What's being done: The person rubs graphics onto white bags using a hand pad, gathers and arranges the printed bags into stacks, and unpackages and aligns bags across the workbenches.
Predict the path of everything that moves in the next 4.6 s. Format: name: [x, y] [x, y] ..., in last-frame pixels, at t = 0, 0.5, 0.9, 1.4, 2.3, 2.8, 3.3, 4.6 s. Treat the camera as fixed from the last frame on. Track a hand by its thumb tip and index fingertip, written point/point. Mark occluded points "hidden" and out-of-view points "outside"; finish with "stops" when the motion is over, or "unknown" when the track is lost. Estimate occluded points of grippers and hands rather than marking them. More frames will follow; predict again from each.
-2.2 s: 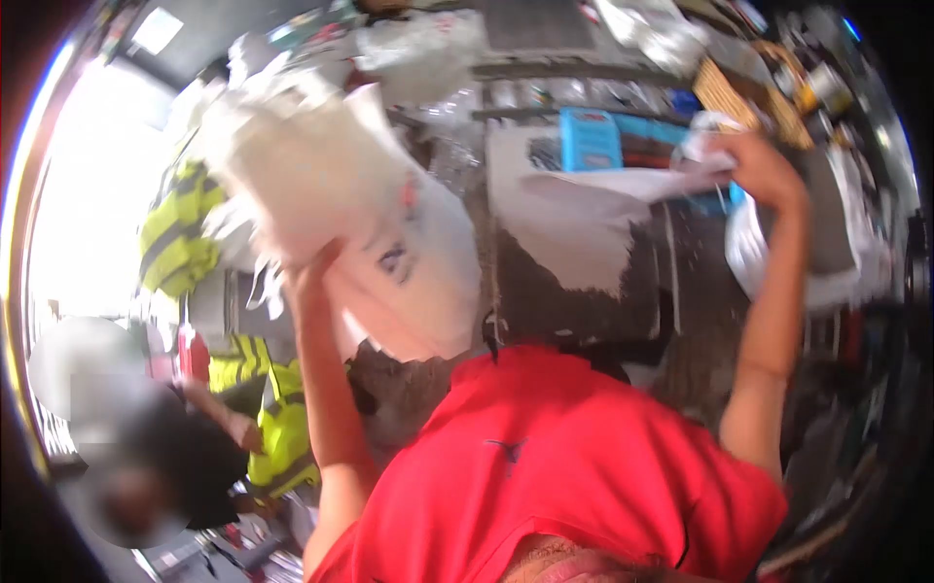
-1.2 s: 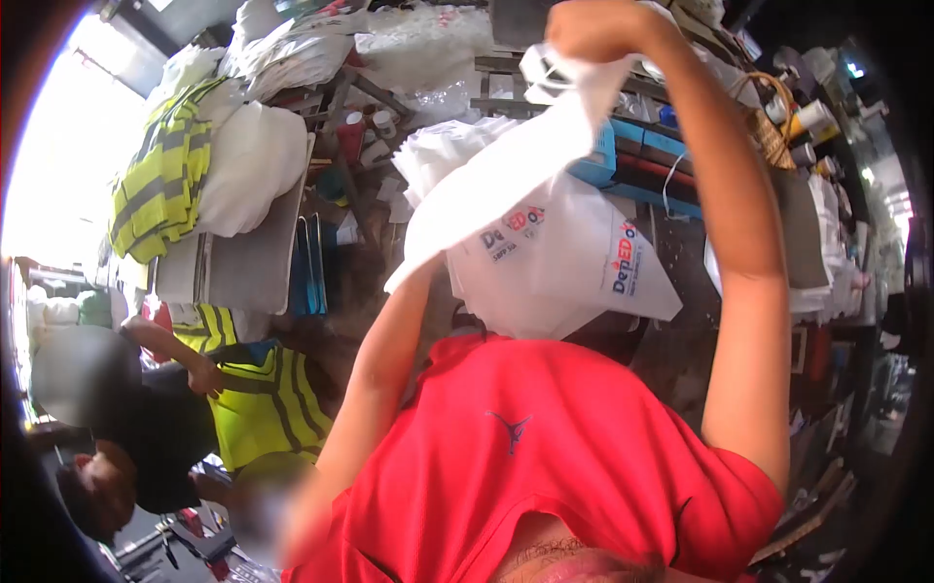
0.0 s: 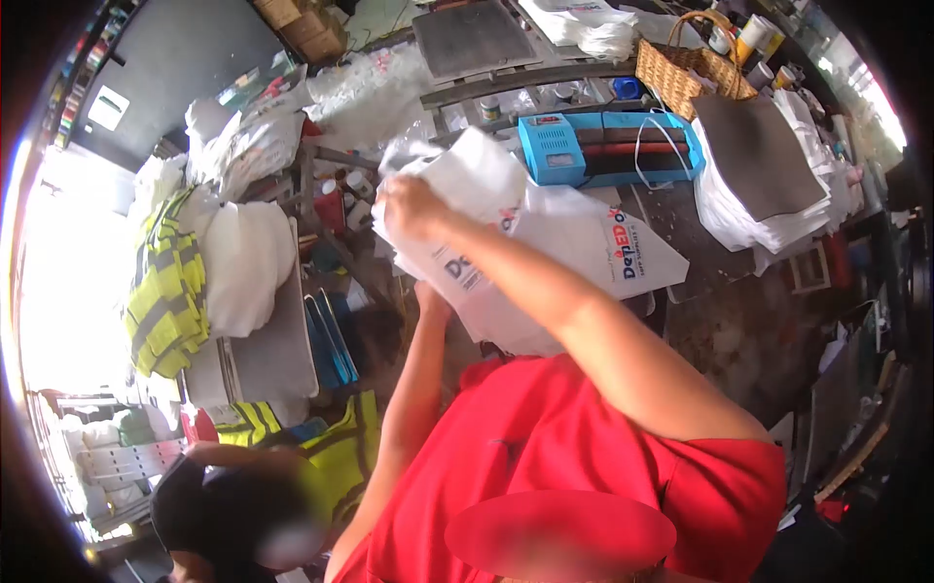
stack of white printed bags: [489, 299] [492, 281] [505, 275] [494, 255] [503, 255] [503, 252] [494, 247] [511, 65]
white printed tote bag: [470, 211] [486, 243] [495, 251] [492, 244] hidden hidden hidden hidden
white printed tote bag: [598, 245] [598, 245] [630, 229] [633, 227] [524, 260] [510, 256] [495, 250] [503, 67]
left hand: [444, 258]/[438, 252] [448, 266]/[446, 259] [450, 268]/[450, 259] [457, 266]/[447, 259] [462, 275]/[467, 270] [465, 273]/[474, 268] [458, 266]/[450, 257] [403, 39]/[412, 39]
right hand: [395, 206]/[384, 190] [549, 274]/[537, 245] [681, 246]/[676, 241] [637, 190]/[622, 178] [613, 256]/[634, 244] [605, 262]/[614, 259] [622, 253]/[616, 265] [570, 149]/[561, 156]

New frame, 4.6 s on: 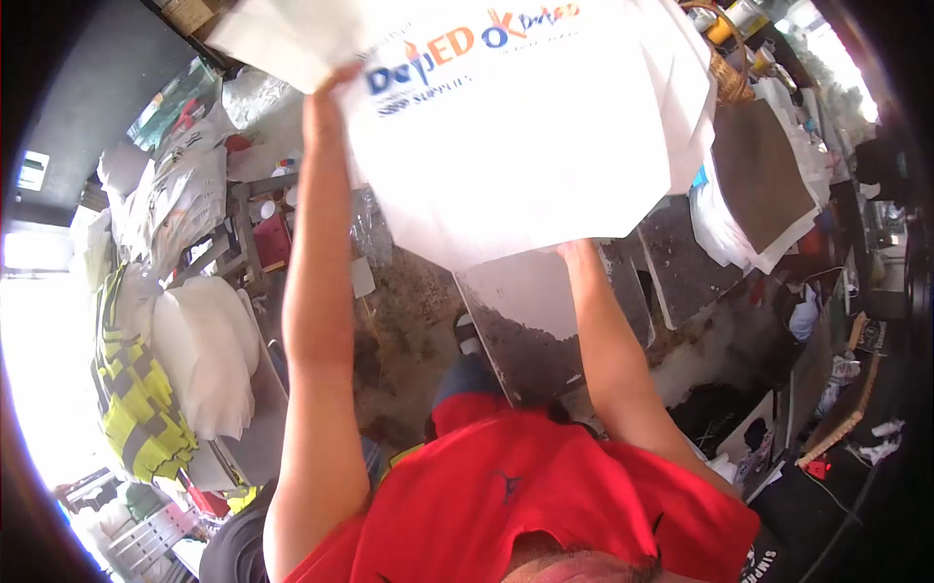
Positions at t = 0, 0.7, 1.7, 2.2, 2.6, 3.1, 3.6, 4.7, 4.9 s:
stack of white printed bags: [518, 102] [448, 143] [424, 8] [470, 86] [485, 76] [498, 79] [518, 84] [534, 98] [534, 98]
white printed tote bag: [504, 102] [432, 132] hidden hidden hidden hidden hidden hidden hidden
blue laminator machine: [700, 178] [621, 169] [605, 168] stops
left hand: [348, 66]/[360, 61] [368, 101]/[385, 107] outside [544, 111]/[534, 105] [497, 108]/[496, 101] [525, 101]/[506, 110] [520, 101]/[507, 101] [517, 155]/[512, 135] [552, 216]/[547, 195]
right hand: [570, 185]/[556, 190] [575, 187]/[567, 197] [537, 283]/[550, 278] [534, 289]/[549, 278] [534, 289]/[551, 275] [536, 289]/[553, 276] [545, 294]/[553, 279] [687, 496]/[685, 494] [662, 566]/[659, 566]

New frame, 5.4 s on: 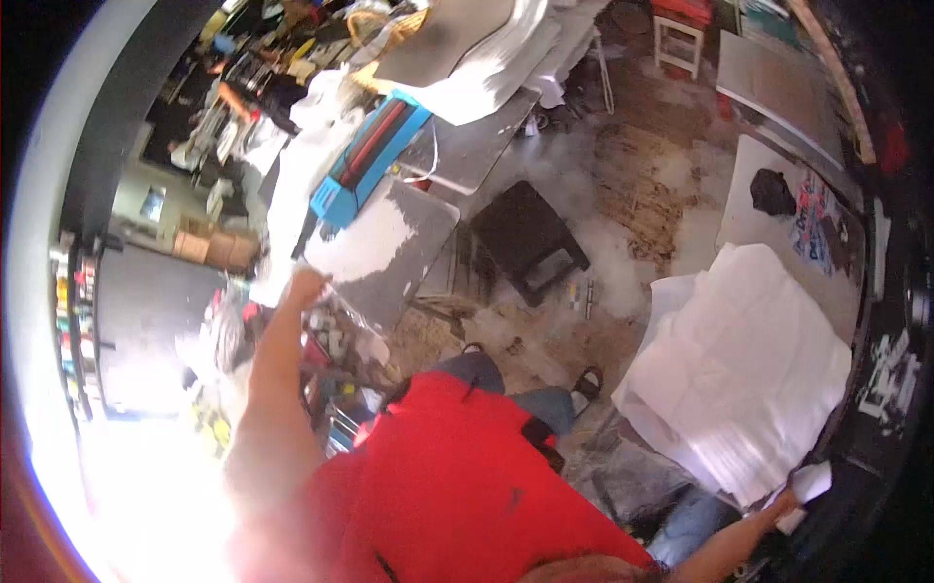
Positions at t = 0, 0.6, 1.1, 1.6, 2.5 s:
white paper roll: [807, 484] [753, 264] [260, 185] [277, 168] hidden
left hand: [328, 280]/[320, 282] [426, 243]/[440, 210] [256, 175]/[266, 179] [337, 151]/[339, 147] [731, 267]/[739, 265]
right hand: [803, 471]/[812, 485] [695, 331]/[710, 311] [373, 199]/[385, 190] [498, 278]/[516, 272] [706, 401]/[713, 418]

